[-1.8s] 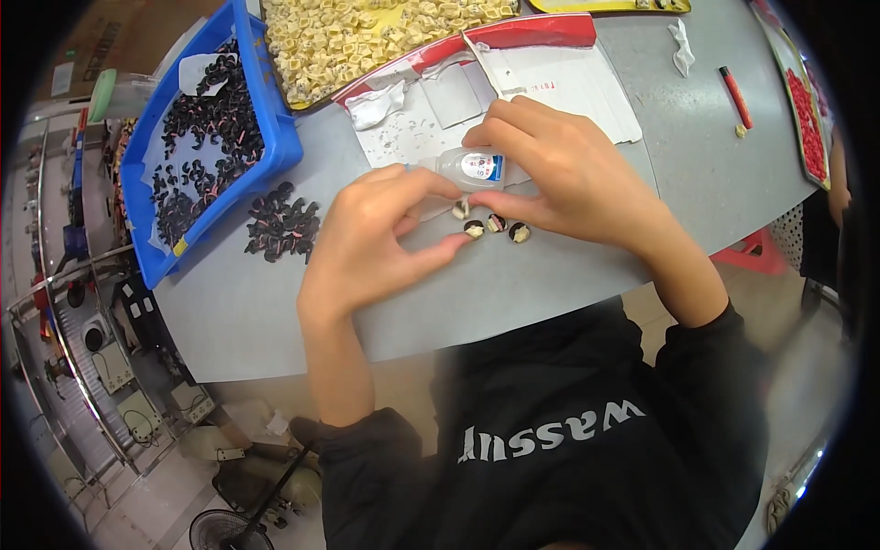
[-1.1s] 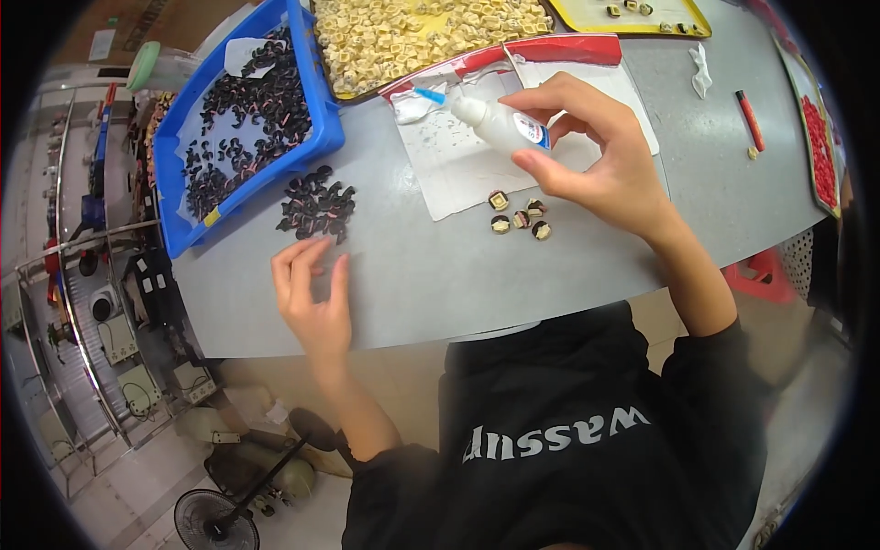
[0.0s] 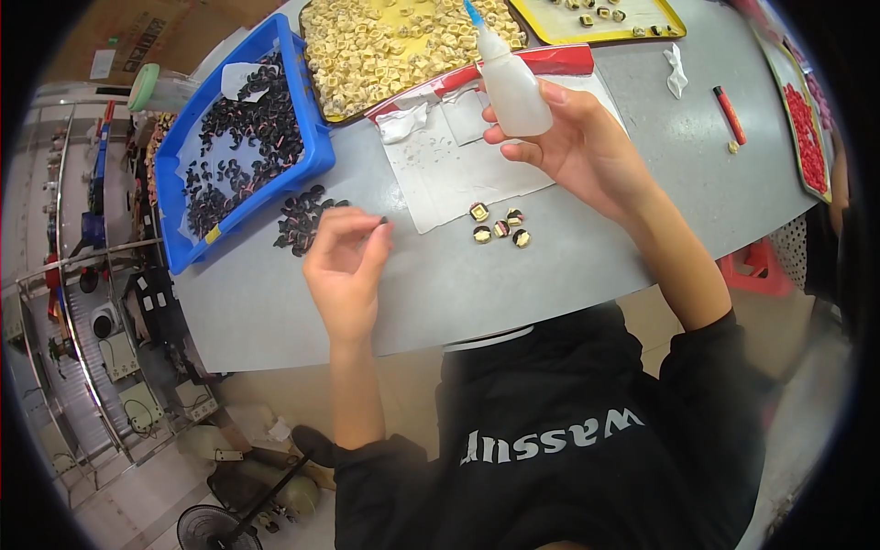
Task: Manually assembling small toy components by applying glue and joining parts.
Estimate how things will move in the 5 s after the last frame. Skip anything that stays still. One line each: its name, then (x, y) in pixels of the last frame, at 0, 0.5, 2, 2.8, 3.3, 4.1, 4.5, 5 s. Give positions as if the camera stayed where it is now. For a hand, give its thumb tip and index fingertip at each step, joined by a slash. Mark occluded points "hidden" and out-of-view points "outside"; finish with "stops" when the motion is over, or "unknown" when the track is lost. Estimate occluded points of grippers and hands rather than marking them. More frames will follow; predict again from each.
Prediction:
clear glue bottle with blue nozzle: (512, 88) (524, 77) (536, 116) (527, 121) (530, 120) stops
black C-shaped toy part: (382, 220) hidden (476, 220) stops
left hand: (381, 230)/(372, 223) (443, 184)/(448, 178) (493, 244)/(476, 207) (493, 246)/(475, 212) stops
right hand: (552, 78)/(491, 85) (561, 58)/(499, 61) (552, 78)/(514, 90) (543, 89)/(522, 96) (539, 88)/(525, 102) (545, 86)/(529, 95) stops

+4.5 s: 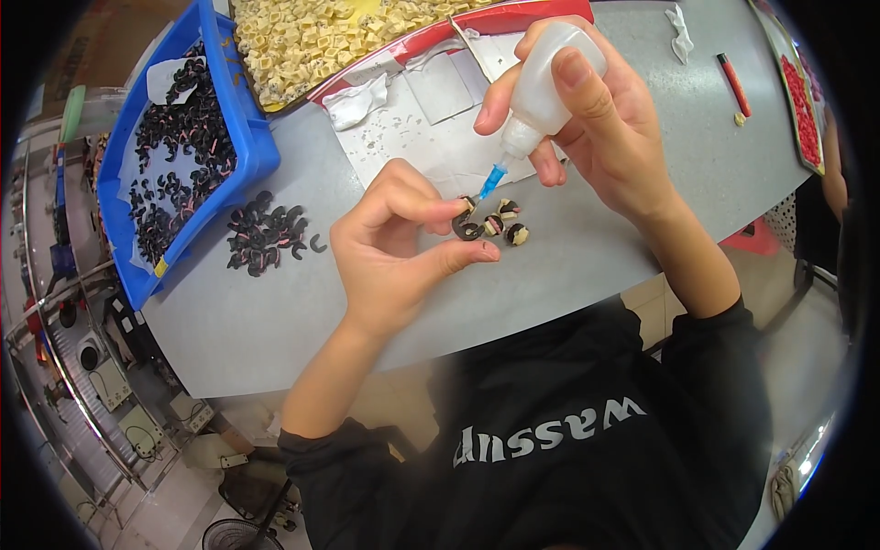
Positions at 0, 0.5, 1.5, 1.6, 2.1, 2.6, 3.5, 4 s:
clear glue bottle with blue nozzle: (547, 87) (548, 86) (476, 163) stops
black C-shaped toy part: (466, 228) (468, 228) (350, 167) (349, 175) (420, 191) (412, 190) (411, 210) (427, 219)
cream toy head with dark markings: (738, 120) (738, 120) (738, 120) (738, 120) (682, 99) (528, 78) (438, 177) (438, 211)
left hand: (489, 256)/(458, 216) (492, 255)/(460, 217) (374, 181)/(341, 160) (377, 188)/(346, 165) (446, 210)/(419, 178) (438, 211)/(408, 180) (450, 233)/(405, 200) (457, 239)/(419, 205)
right hand: (562, 44)/(533, 55) (567, 40)/(537, 56) (529, 140)/(535, 108) (640, 78)/(653, 61) (732, 103)/(742, 110) (578, 74)/(559, 49) (458, 178)/(445, 158) (455, 213)/(446, 187)

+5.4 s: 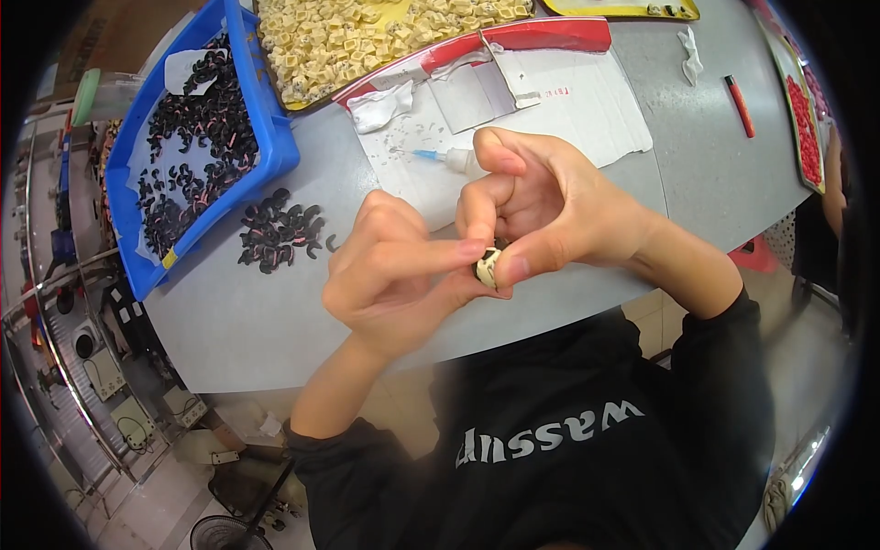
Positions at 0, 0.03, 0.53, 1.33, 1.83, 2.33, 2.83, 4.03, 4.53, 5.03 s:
cream toy head with dark markings: (488, 268) (490, 271) (506, 332) (505, 334) (489, 303) (487, 260) (510, 254) (479, 197) (467, 208) (467, 235)
left hand: (504, 279)/(474, 246) (504, 281)/(474, 249) (514, 328)/(493, 314) (515, 334)/(494, 319) (495, 284)/(477, 280) (485, 242)/(459, 217) (496, 240)/(477, 220) (477, 214)/(461, 173) (462, 219)/(454, 178) (470, 239)/(457, 200)
right hand: (504, 284)/(512, 179) (507, 288)/(511, 181) (525, 352)/(516, 224) (525, 349)/(514, 228) (502, 298)/(488, 246) (493, 238)/(461, 258) (511, 251)/(478, 252) (491, 185)/(458, 208) (481, 192)/(451, 216) (479, 214)/(454, 243)

